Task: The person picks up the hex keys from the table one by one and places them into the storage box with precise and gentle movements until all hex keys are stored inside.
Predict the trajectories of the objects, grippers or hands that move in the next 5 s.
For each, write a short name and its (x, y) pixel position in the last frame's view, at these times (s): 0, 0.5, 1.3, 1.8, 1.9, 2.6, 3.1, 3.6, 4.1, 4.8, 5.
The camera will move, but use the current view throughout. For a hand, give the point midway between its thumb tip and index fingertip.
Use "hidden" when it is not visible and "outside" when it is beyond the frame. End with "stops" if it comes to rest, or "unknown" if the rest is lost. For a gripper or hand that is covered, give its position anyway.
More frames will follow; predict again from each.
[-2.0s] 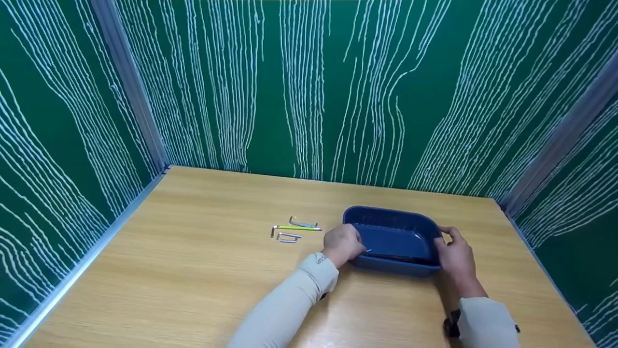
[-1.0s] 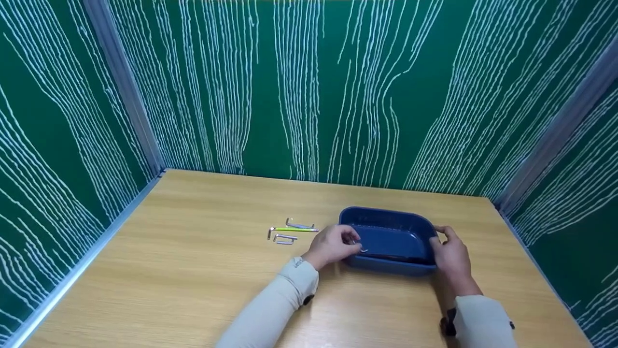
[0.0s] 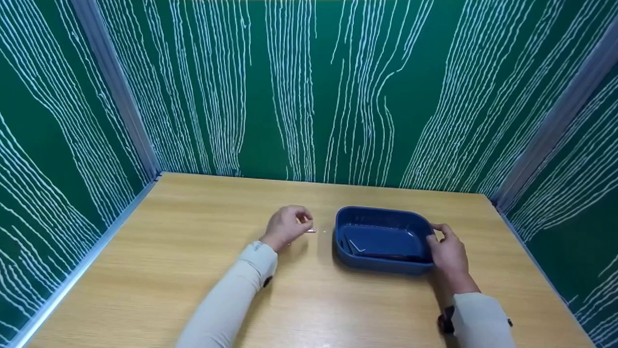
long silver hex key: (293, 226) (293, 226) (293, 226) (291, 227) (290, 227) (285, 226) (284, 225) (289, 222) (290, 221) (305, 215) (312, 215)
left hand: (324, 220) (301, 221) (295, 220) (292, 223) (292, 224) (289, 225) (288, 225) (295, 221) (298, 220) (311, 217) (318, 217)

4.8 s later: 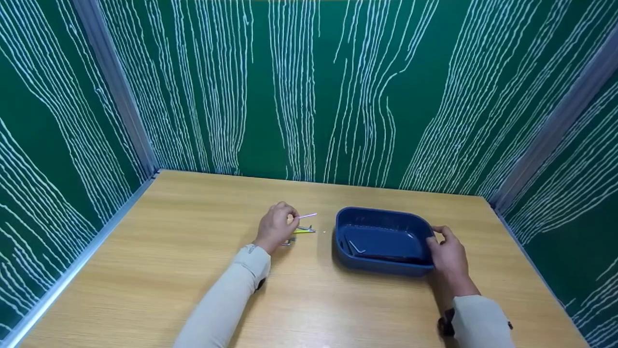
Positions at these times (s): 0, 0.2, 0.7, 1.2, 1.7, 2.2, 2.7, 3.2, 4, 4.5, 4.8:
long silver hex key: (305, 216) (313, 216) (332, 221) (354, 224) (367, 236) (366, 242) (366, 247) (364, 252) stops
left hand: (312, 217) (318, 217) (337, 220) (358, 223) (372, 234) (370, 239) (370, 240) (366, 240) (365, 237) (368, 241) (375, 240)

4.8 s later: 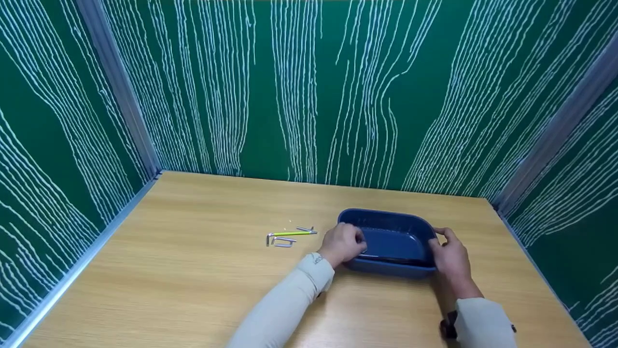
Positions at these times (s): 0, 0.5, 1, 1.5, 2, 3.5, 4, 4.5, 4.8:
left hand: (377, 242) (373, 229) (351, 223) (328, 219) (318, 224) (307, 228) (306, 227) (309, 221) (312, 222)

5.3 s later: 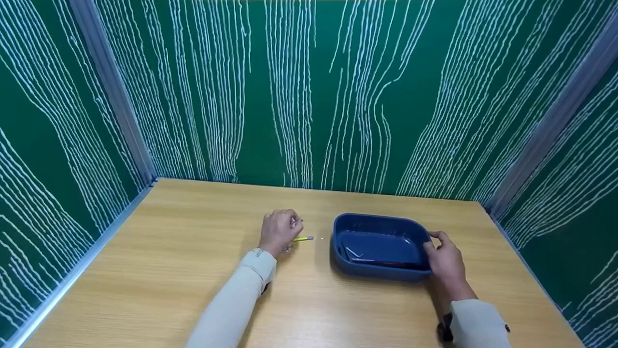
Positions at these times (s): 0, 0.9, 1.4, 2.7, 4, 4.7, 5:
short silver hex key: (297, 222) (336, 231) (345, 236) (355, 251) (356, 257) stops
left hand: (311, 220) (349, 229) (359, 233) (368, 249) stops

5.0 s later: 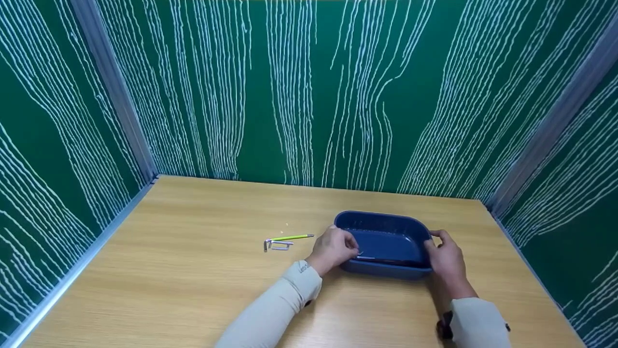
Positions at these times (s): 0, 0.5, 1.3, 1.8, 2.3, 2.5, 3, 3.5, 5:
left hand: (370, 249) (370, 248) (372, 243) (356, 236) (331, 242) (323, 241) (302, 247) stops

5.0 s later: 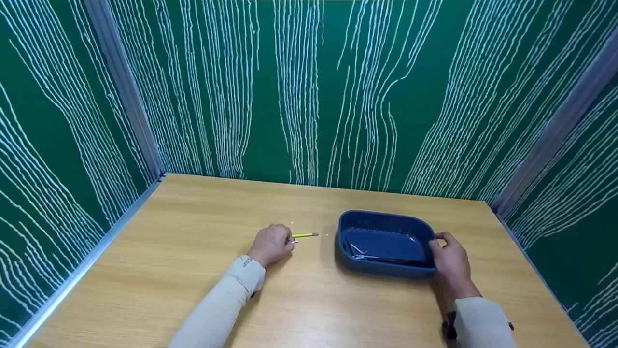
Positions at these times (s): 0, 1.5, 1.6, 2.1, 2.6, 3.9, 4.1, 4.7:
short silver hex key: (292, 242) (301, 230) (303, 228) (305, 226) (313, 226) (346, 239) stops
left hand: (303, 242) (314, 229) (315, 228) (315, 224) (322, 226) (354, 235) (357, 236) (361, 237)

